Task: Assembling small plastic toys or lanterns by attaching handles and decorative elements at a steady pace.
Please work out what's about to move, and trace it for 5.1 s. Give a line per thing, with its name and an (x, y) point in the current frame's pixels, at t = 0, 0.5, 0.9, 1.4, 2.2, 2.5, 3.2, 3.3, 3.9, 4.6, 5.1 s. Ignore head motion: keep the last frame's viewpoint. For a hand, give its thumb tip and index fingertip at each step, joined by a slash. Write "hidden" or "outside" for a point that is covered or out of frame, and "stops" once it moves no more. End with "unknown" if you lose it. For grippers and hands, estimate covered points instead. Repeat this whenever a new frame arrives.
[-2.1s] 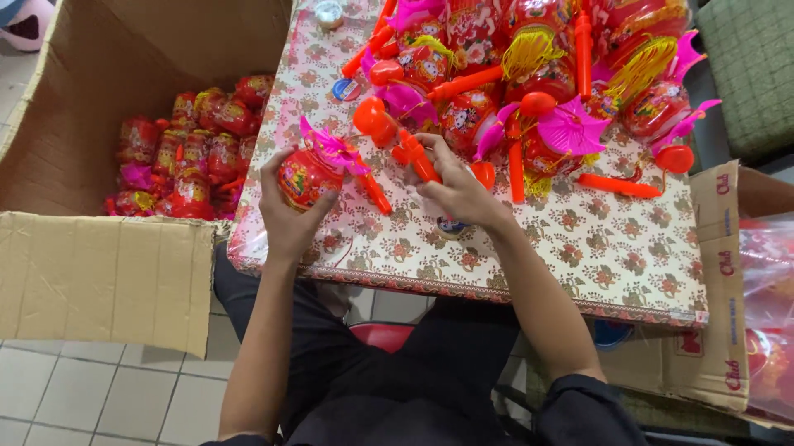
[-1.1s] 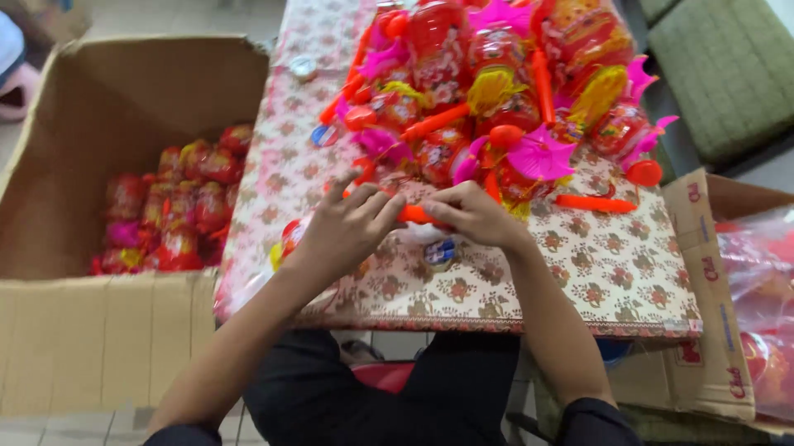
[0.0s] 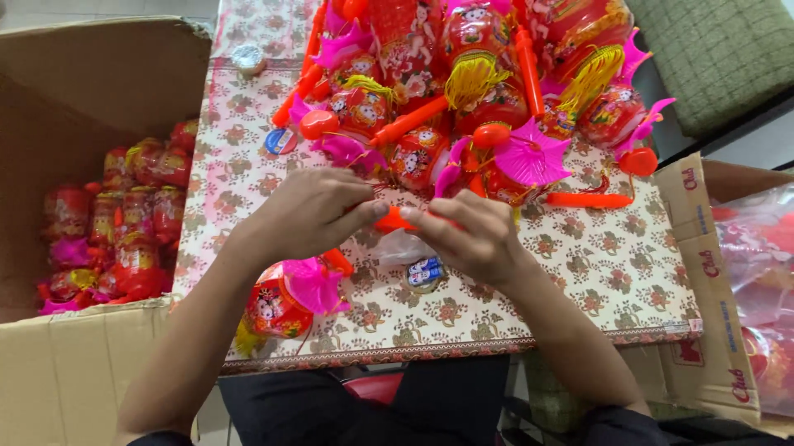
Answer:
orange lantern handle tube: (403, 219) (398, 230) (392, 224) (395, 224) (398, 229) (409, 236) (381, 215) (388, 216) (398, 221) (390, 222) (399, 255)
blue and white battery: (423, 265) (423, 265) (423, 265) (423, 265) (423, 265) (423, 265) (423, 265) (423, 266) (464, 210) (430, 214) (418, 251)
crumpled white cloth: (402, 249) (402, 249) (402, 249) (402, 249) (402, 249) (405, 246) (414, 237) (412, 240) stops
left hand: (385, 207)/(360, 222) (373, 228)/(358, 223) (373, 232)/(374, 212) (375, 228)/(374, 211) (378, 232)/(392, 203) (387, 240)/(385, 223) (385, 232)/(387, 206) (387, 235)/(379, 217) (389, 240)/(387, 220) (383, 237)/(396, 209) (404, 269)/(397, 239)
right hand: (411, 225)/(401, 215) (390, 241)/(384, 214) (408, 224)/(389, 223) (381, 253)/(381, 192) (397, 243)/(407, 215) (397, 249)/(414, 220) (427, 268)/(446, 259) (428, 265)/(441, 257) (469, 216)/(478, 189) (432, 224)/(455, 208) (417, 265)/(434, 250)

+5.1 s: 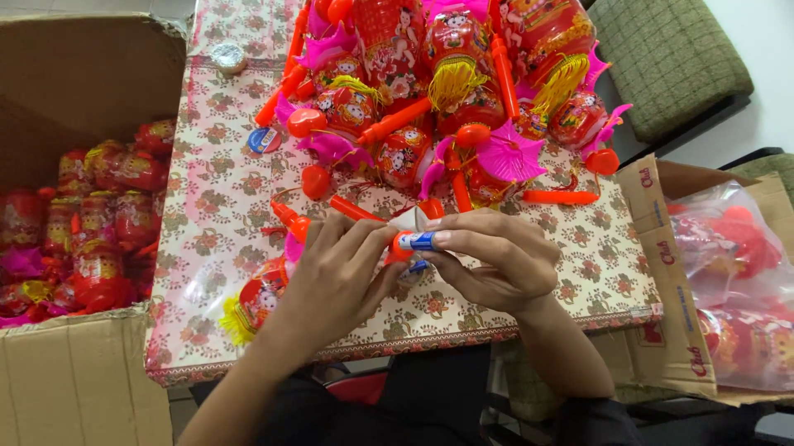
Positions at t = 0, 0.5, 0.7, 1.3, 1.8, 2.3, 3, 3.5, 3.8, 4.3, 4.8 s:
orange lantern handle tube: (398, 248) (402, 258) (404, 261) (407, 260) (390, 282) (390, 281) (427, 297) (404, 271) (385, 281) (443, 282) (472, 315)
blue and white battery: (419, 242) (415, 286) (433, 277) (430, 295) hidden hidden hidden hidden hidden hidden hidden
blue and white battery: (417, 266) (417, 266) (417, 266) (417, 266) (419, 267) (421, 259) (466, 301) (419, 263) (379, 265) (463, 260) (441, 313)
left hand: (404, 260)/(396, 232) (402, 271)/(408, 235) (402, 275)/(414, 239) (404, 274)/(412, 238) (395, 288)/(402, 258) (384, 285)/(393, 261) (412, 300)/(425, 274) (400, 284)/(402, 254) (403, 296)/(391, 255) (421, 330)/(422, 261) (425, 347)/(428, 312)
right hand: (422, 253)/(440, 237) (441, 266)/(442, 258) (449, 257)/(453, 235) (424, 263)/(420, 259) (426, 272)/(430, 257) (426, 267)/(426, 256) (478, 305)/(489, 302) (441, 307)/(429, 261) (420, 297)/(416, 273) (432, 303)/(444, 276) (479, 327)/(467, 299)

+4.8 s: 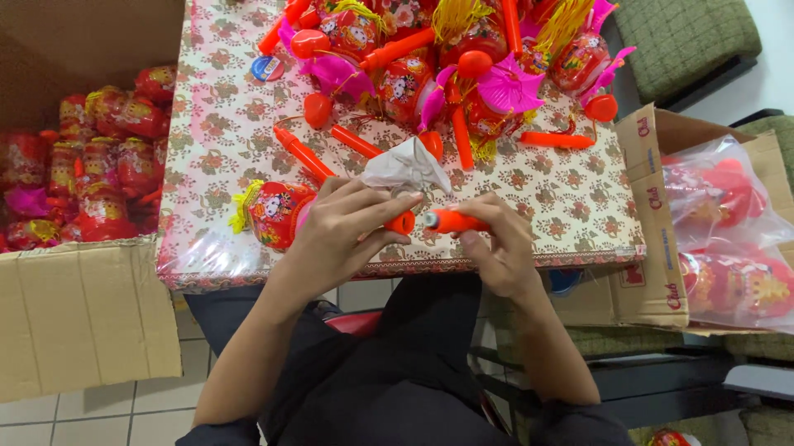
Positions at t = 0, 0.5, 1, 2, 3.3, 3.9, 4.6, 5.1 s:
red toy lantern with pink roof: (279, 213) (279, 213) (279, 213) (279, 213) (279, 213) (279, 213) (313, 237) (338, 254)
orange lantern handle tube: (460, 222) (462, 226) (458, 227) (439, 236) (436, 240) (419, 230) (433, 248) (426, 229)
left hand: (414, 237)/(418, 203) (413, 231)/(414, 206) (420, 225)/(419, 202) (420, 239)/(427, 229) (404, 236)/(405, 219) (411, 237)/(408, 218) (433, 263)/(427, 234) (381, 225)/(360, 159)
right hand: (466, 232)/(456, 208) (468, 227)/(448, 223) (467, 238)/(448, 231) (442, 232)/(437, 257) (422, 251)/(423, 218) (436, 233)/(427, 211) (421, 261)/(421, 230) (440, 242)/(415, 218)

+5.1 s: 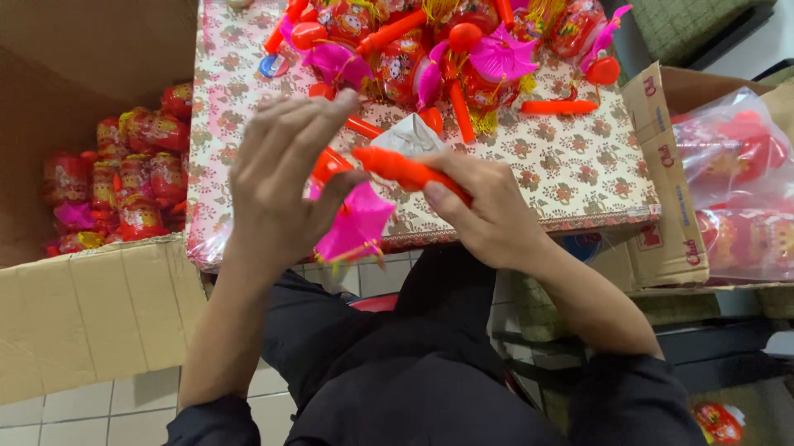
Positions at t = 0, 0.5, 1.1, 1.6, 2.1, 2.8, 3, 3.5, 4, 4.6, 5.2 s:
red toy lantern with pink roof: (347, 223) (322, 149) (308, 86) (303, 89) (346, 105) (391, 6) outside (405, 2) (418, 65) (415, 50) (410, 34)
orange lantern handle tube: (417, 175) (378, 43) outside (196, 55) (313, 85) (225, 37) (290, 78) (329, 72) (338, 61) (351, 86) (351, 80)
left hand: (372, 168)/(347, 105) (333, 81)/(326, 70) (292, 11)/outside (273, 26)/(258, 13) (302, 68)/(300, 55) (282, 28)/(292, 13) (326, 76)/outside (333, 72)/(333, 61) (336, 77)/(333, 28) (349, 93)/(361, 61) (345, 94)/(349, 53)
right hand: (429, 183)/(408, 168) (418, 35)/outside (368, 170)/(355, 111) (357, 183)/(359, 117) (372, 137)/(372, 86) (427, 77)/outside (445, 59)/outside (450, 50)/outside (463, 69)/(447, 49) (461, 60)/(445, 30) (453, 65)/(451, 31)

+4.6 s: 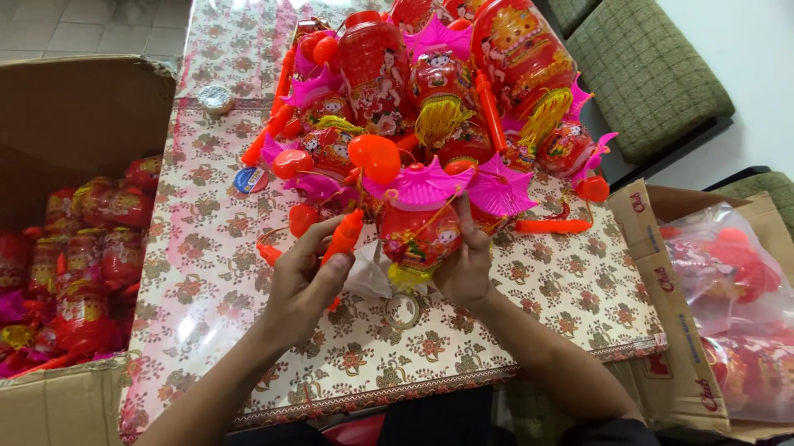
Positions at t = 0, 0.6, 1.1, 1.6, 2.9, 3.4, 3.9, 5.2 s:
red toy lantern with pink roof: (419, 227) (417, 224) (414, 225) (413, 225) (411, 227) (410, 230) (386, 246) (390, 274)
orange lantern handle tube: (340, 245) (340, 235) (343, 237) (342, 240) (343, 241) (341, 245) (272, 214) (370, 284)
left hand: (337, 255)/(353, 215) (332, 252)/(338, 204) (339, 250)/(343, 208) (341, 264)/(344, 204) (343, 255)/(345, 207) (342, 257)/(346, 213) (292, 227)/(276, 197) (370, 284)/(364, 276)
right hand: (465, 214)/(445, 178) (459, 233)/(454, 184) (454, 239)/(456, 189) (456, 239)/(455, 191) (453, 243)/(451, 194) (452, 245)/(449, 193) (397, 275)/(418, 205) (372, 306)/(386, 269)

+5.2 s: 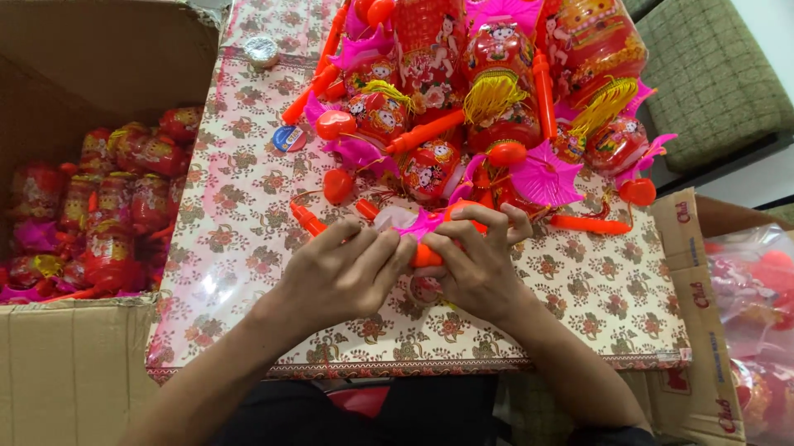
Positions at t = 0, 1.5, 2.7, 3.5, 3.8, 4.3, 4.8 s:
red toy lantern with pink roof: (431, 248) (454, 245) (456, 252) (446, 268) (437, 271) (440, 333) (440, 333)
orange lantern handle tube: (409, 254) (403, 247) (396, 255) (374, 255) (343, 245) (365, 369) (371, 367)
blue and white battery: hidden hidden hidden hidden (377, 218) (395, 363) (501, 333)
left hand: (411, 254)/(406, 245) (406, 258)/(411, 231) (409, 270)/(402, 254) (388, 243)/(392, 261) (366, 222)/(387, 218) (393, 376)/(393, 351) (374, 368)/(385, 350)
right hand: (409, 277)/(425, 242) (420, 254)/(427, 235) (417, 272)/(418, 230) (420, 262)/(422, 236) (415, 243)/(426, 235) (393, 369)/(396, 354) (526, 320)/(513, 312)

